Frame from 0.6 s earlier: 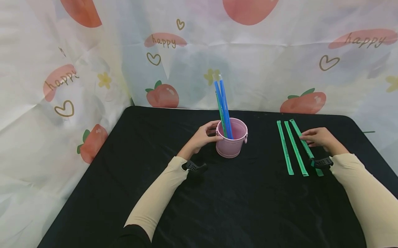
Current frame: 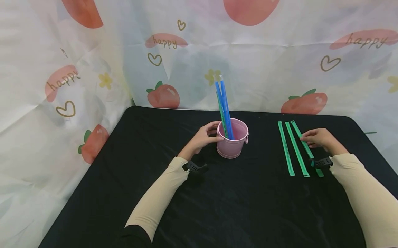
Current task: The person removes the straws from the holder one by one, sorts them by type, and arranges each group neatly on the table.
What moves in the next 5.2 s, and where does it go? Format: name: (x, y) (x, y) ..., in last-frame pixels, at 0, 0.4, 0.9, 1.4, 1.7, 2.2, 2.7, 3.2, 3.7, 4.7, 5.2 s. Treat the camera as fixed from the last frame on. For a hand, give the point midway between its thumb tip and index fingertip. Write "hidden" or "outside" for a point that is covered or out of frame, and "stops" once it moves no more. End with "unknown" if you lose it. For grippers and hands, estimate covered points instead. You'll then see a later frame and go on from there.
right hand: (307, 138) (307, 139) (312, 138) (317, 137) (318, 134) (324, 126) (315, 119) (300, 114) (283, 111) (252, 111) (242, 113)

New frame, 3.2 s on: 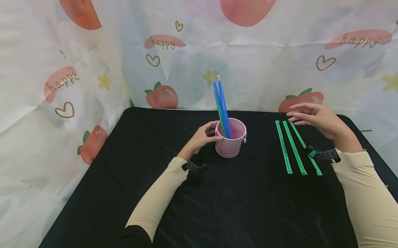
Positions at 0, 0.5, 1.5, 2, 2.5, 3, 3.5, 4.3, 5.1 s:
blue wrapped straw: (224, 107) (224, 107) (224, 107) (224, 107) (224, 107) (222, 108) (224, 107) (217, 110) (216, 111)
right hand: (296, 112) (280, 110) (250, 111) (239, 113) (235, 113) (232, 114) (233, 112) (228, 115) (225, 121)

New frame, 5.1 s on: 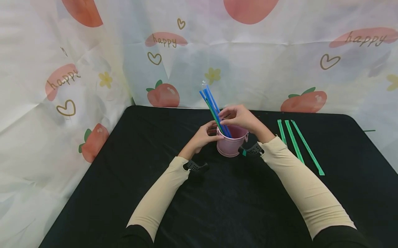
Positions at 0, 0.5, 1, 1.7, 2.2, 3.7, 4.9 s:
blue wrapped straw: (218, 110) (219, 110) (220, 111) (221, 109) (224, 105) (235, 96) (248, 79)
right hand: (227, 120) (228, 120) (228, 121) (229, 119) (231, 115) (240, 101) (253, 85)

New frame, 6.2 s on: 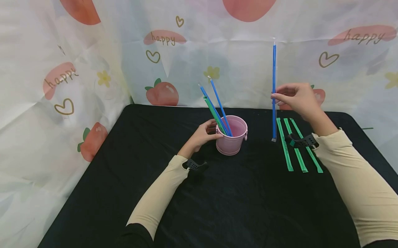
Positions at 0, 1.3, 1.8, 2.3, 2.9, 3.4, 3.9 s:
blue wrapped straw: (274, 92) (314, 104) (328, 107) (337, 113) (340, 125) (344, 134) (344, 139)
right hand: (278, 96) (317, 106) (331, 108) (340, 113) (343, 121) (344, 128) (344, 133)

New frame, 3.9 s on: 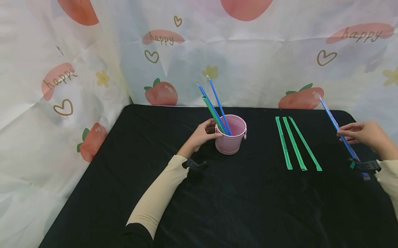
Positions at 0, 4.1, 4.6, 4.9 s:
blue wrapped straw: (343, 137) (335, 149) stops

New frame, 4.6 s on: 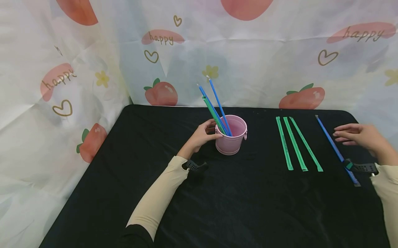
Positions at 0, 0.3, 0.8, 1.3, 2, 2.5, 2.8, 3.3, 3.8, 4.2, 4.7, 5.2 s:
right hand: (337, 132) (335, 125) (326, 118) (310, 113) (282, 108) (261, 111) (252, 113) (239, 118) (231, 122) (229, 124) (227, 125) (225, 126)

